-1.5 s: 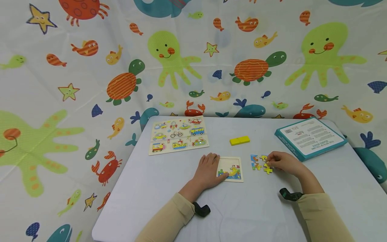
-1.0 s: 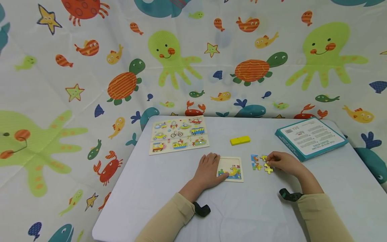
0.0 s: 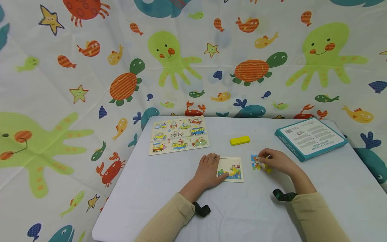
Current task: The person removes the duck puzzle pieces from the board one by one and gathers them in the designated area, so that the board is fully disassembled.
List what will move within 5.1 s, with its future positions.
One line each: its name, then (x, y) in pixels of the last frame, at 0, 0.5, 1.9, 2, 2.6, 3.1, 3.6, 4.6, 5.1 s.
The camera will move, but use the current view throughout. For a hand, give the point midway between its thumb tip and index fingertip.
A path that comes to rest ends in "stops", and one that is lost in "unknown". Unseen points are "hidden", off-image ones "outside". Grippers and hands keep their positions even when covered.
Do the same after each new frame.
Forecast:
yellow and pink edge puzzle piece: (236, 168) (236, 168) (235, 169) (235, 169) (235, 169) (235, 169) (238, 165) (274, 164) (282, 169)
right hand: (256, 160) (242, 161) (231, 167) (231, 168) (231, 166) (231, 166) (235, 161) (271, 159) (276, 164)

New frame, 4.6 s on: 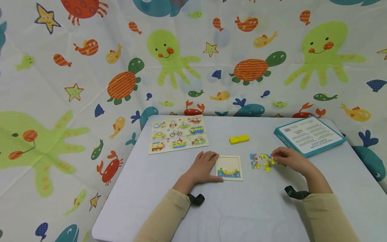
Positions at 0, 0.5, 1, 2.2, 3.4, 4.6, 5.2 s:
yellow and pink edge puzzle piece: (273, 162) (281, 167) (280, 167) hidden (281, 169) stops
right hand: (269, 158) (275, 163) (275, 165) (244, 158) (218, 170) stops

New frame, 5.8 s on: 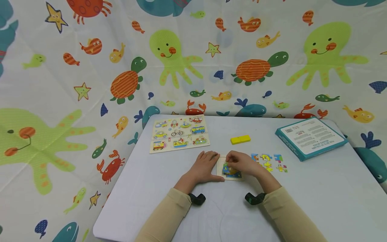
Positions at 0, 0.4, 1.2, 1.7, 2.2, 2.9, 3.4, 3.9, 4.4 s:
blue and green corner puzzle piece: (227, 169) (241, 167) (257, 173) stops
right hand: (224, 164) (239, 163) (255, 169) (255, 170) (255, 170) (249, 165) (231, 165) (224, 170) (225, 172)

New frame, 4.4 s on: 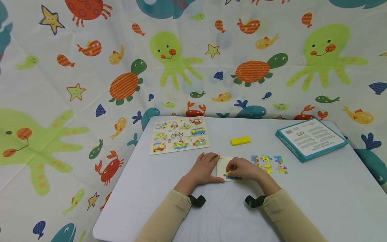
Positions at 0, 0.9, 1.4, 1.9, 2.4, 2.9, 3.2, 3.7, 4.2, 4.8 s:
yellow and blue edge puzzle piece: (230, 175) (230, 174) (230, 174) (235, 170) (253, 168) (266, 171) (270, 176) stops
right hand: (225, 174) (226, 172) (226, 172) (232, 166) (249, 165) (263, 169) (266, 172) (267, 174) (266, 174) (259, 167)

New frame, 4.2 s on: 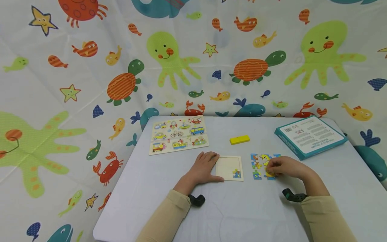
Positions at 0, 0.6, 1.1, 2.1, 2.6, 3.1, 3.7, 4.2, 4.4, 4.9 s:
blue and yellow corner puzzle piece: (237, 174) (237, 174) (237, 174) (237, 174) (237, 174) (237, 174) (237, 174) (251, 171) (260, 168) (278, 172)
right hand: (265, 172) (259, 166) (245, 165) (233, 171) (233, 171) (234, 170) (234, 170) (249, 166) (258, 165) (276, 166)

